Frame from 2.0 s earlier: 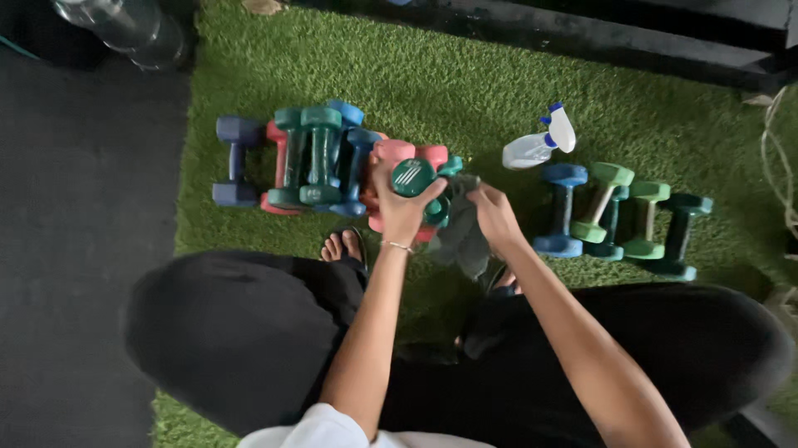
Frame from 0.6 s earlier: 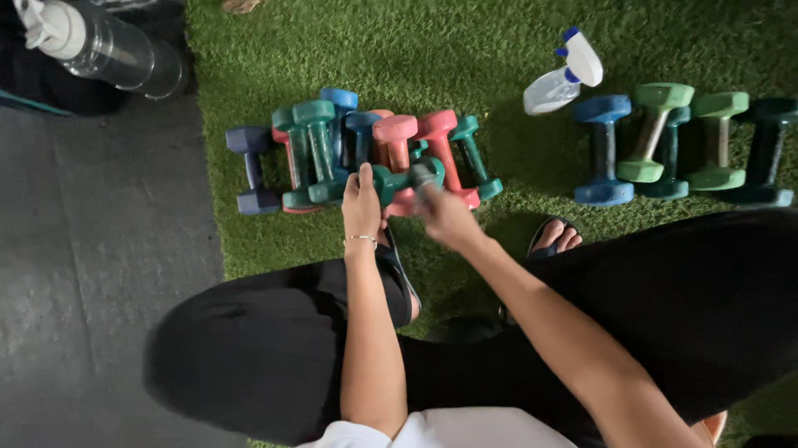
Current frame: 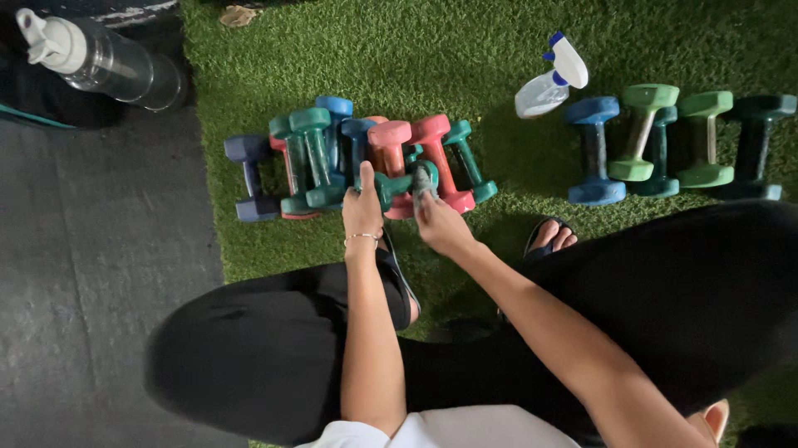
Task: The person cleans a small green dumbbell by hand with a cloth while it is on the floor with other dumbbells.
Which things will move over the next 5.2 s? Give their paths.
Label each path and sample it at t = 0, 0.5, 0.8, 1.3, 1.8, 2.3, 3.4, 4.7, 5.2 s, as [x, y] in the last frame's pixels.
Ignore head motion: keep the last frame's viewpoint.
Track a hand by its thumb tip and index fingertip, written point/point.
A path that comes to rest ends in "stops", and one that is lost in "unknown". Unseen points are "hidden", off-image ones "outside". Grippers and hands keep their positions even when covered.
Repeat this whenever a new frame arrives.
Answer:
small dark green dumbbell: [398, 184] [396, 187] [403, 182] [397, 185] [400, 190] [397, 196] [404, 182] [440, 170] [431, 165]
gray cleaning cloth: [421, 185] [392, 206] [402, 199] [415, 187] [396, 209] [415, 192] [389, 190] [453, 165] [432, 184]
left hand: [373, 157]/[378, 195] [345, 172]/[374, 203] [377, 165]/[384, 176] [386, 177]/[373, 169] [342, 185]/[345, 174] [340, 195]/[348, 180] [355, 179]/[373, 196] [418, 156]/[431, 157] [397, 159]/[420, 157]
right hand: [411, 216]/[416, 201] [393, 238]/[397, 216] [395, 224]/[402, 216] [412, 209]/[414, 204] [401, 218]/[404, 215] [414, 215]/[417, 197] [392, 214]/[392, 205] [473, 196]/[469, 182] [453, 195]/[445, 186]

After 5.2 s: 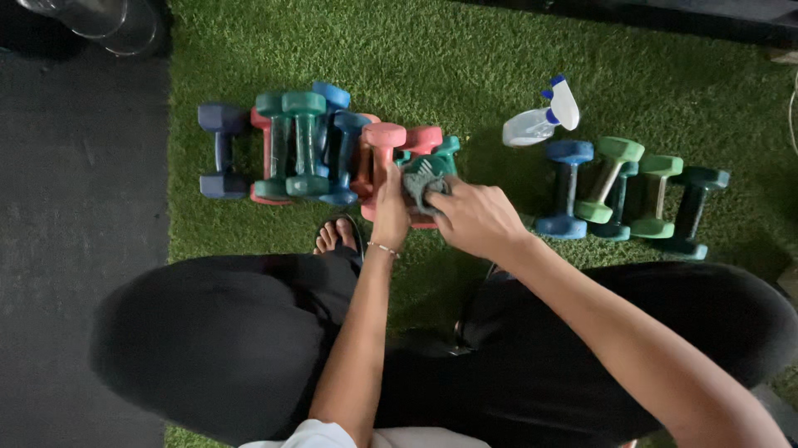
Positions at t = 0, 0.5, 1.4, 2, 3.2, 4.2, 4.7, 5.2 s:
small dark green dumbbell: [428, 173] [444, 191] [417, 171] [426, 171] [420, 191] [424, 187] stops
gray cleaning cloth: [425, 192] [448, 189] [453, 179] [440, 202] [435, 186] [444, 186] [454, 194] [450, 200]
left hand: [397, 160]/[416, 163] [405, 168]/[454, 173] [394, 155]/[403, 168] [393, 157]/[414, 183] [409, 168]/[418, 180] [410, 157]/[422, 189] [416, 161]/[423, 192] [418, 160]/[423, 194]
right hand: [445, 207]/[437, 196] [471, 192]/[461, 193] [469, 187]/[460, 188] [429, 206]/[427, 206] [442, 209]/[449, 202] [463, 214]/[449, 198] [466, 214]/[447, 203] [466, 220]/[452, 208]

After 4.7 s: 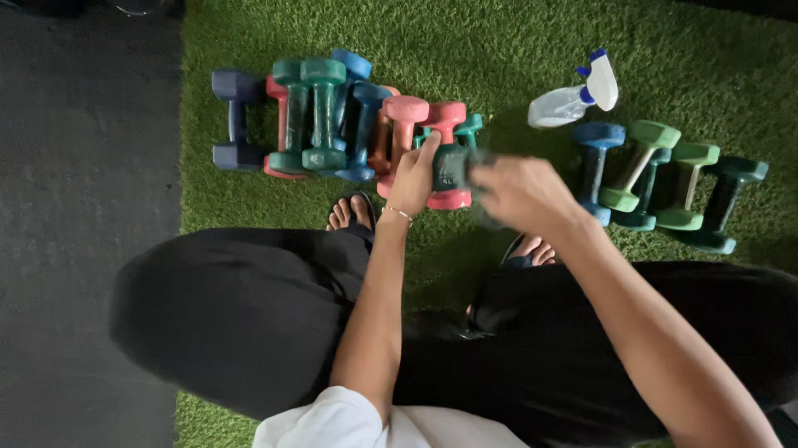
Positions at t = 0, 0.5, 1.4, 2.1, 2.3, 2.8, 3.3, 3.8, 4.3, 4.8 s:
gray cleaning cloth: [476, 173] [471, 180] [458, 191] [476, 173] [467, 176] [471, 176] [465, 182] [461, 179] [469, 169] [471, 168]
left hand: [439, 136]/[444, 169] [441, 135]/[444, 172] [438, 136]/[440, 170] [438, 133]/[442, 167] [439, 136]/[442, 169] [438, 137]/[443, 170] [436, 138]/[440, 169] [433, 136]/[440, 168] [430, 133]/[442, 157] [422, 132]/[431, 147]
right hand: [488, 195]/[469, 183] [488, 201]/[473, 188] [480, 211]/[467, 199] [481, 194]/[492, 190] [477, 202]/[486, 201] [473, 191]/[482, 200] [470, 204]/[487, 208] [467, 197]/[480, 200] [466, 189]/[474, 192] [465, 192]/[472, 199]

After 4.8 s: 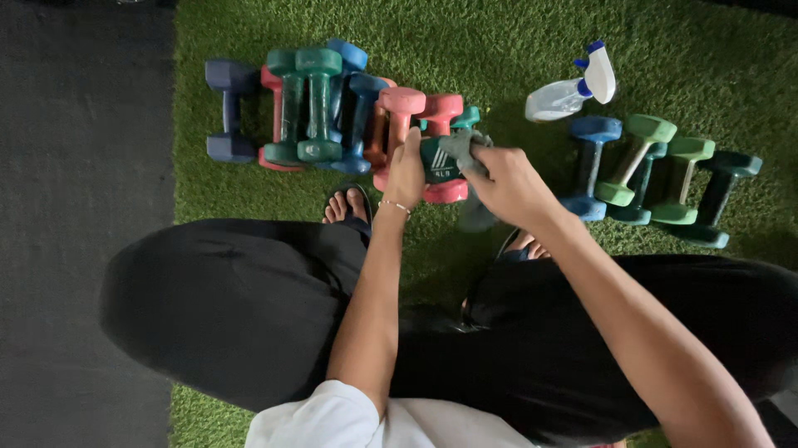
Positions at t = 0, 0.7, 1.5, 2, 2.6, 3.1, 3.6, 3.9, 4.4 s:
gray cleaning cloth: [468, 163] [452, 178] [464, 168] [466, 160] [461, 167] [442, 183] [441, 181] [443, 176] [462, 170]
left hand: [419, 127]/[428, 142] [419, 124]/[425, 139] [415, 126]/[426, 140] [418, 127]/[425, 140] [415, 140]/[413, 131] [410, 132]/[416, 133] [405, 109]/[403, 106] [419, 119]/[402, 111] [422, 124]/[430, 134]
right hand: [461, 187]/[469, 194] [462, 192]/[468, 203] [467, 194]/[483, 195] [467, 191]/[478, 184] [470, 189]/[468, 185] [454, 204]/[456, 204] [460, 200]/[458, 199] [464, 193]/[458, 188] [469, 187]/[473, 187]

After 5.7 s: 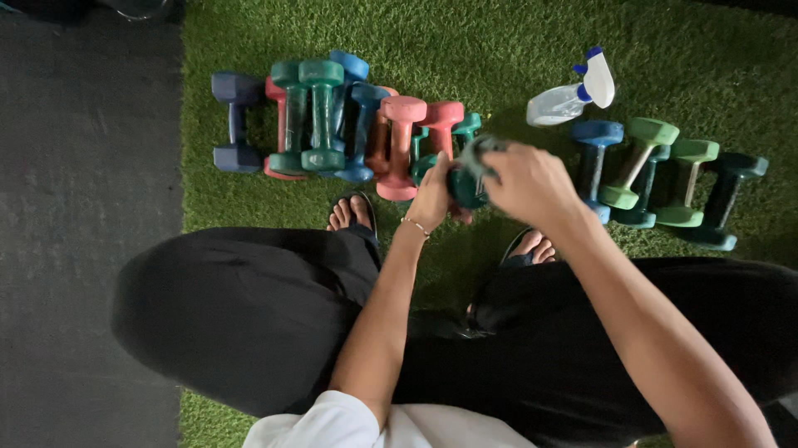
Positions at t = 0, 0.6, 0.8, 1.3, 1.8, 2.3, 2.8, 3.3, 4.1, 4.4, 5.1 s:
small dark green dumbbell: [468, 185] [472, 181] [457, 177] [461, 184] [454, 153] [426, 153] [431, 162] [432, 158] [424, 153] [440, 156] [433, 155]
gray cleaning cloth: [480, 156] [478, 159] [466, 172] [474, 150] [490, 153] [451, 144] [459, 154] [456, 146] [449, 143] [460, 151] [464, 154]
left hand: [445, 155]/[467, 161] [447, 139]/[478, 160] [449, 141]/[466, 165] [462, 149]/[468, 163] [451, 138]/[437, 140] [417, 126]/[415, 139] [420, 139]/[415, 138] [422, 140]/[421, 140] [398, 140]/[402, 135] [420, 137]/[425, 136] [412, 137]/[411, 134]
right hand: [490, 181]/[483, 172] [493, 187]/[478, 178] [481, 191]/[477, 183] [478, 162]/[478, 175] [475, 168]/[478, 179] [445, 163]/[452, 145] [451, 168]/[458, 168] [449, 167]/[455, 163] [437, 167]/[444, 152] [455, 162]/[459, 166] [450, 176]/[456, 167]

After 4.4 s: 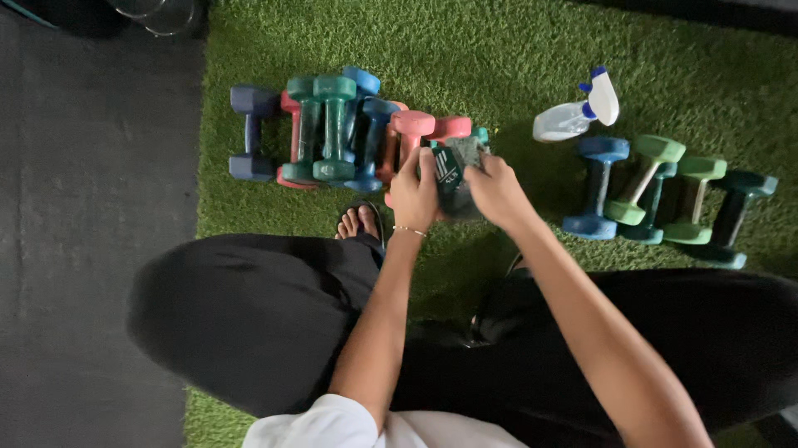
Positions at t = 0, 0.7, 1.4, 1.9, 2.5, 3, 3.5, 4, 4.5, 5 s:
small dark green dumbbell: [445, 171] [439, 170] [436, 163] [455, 159] [438, 159] [447, 156] [449, 163] [423, 171] [418, 171] [443, 162]
gray cleaning cloth: [465, 167] [469, 170] [469, 167] [462, 189] [454, 158] [471, 177] [464, 192] [446, 161] [441, 196] [472, 164]
left hand: [426, 152]/[431, 152] [419, 152]/[418, 149] [420, 154]/[412, 144] [447, 184]/[447, 190] [420, 148]/[411, 140] [451, 147]/[431, 147] [448, 140]/[437, 144] [404, 150]/[414, 158] [395, 151]/[413, 164] [431, 146]/[428, 155]
right hand: [460, 177]/[464, 181] [455, 190]/[461, 182] [451, 191]/[459, 180] [457, 209]/[463, 212] [452, 180]/[461, 178] [464, 186]/[464, 178] [456, 189]/[451, 175] [436, 187]/[444, 172] [437, 213]/[443, 195] [456, 188]/[463, 173]

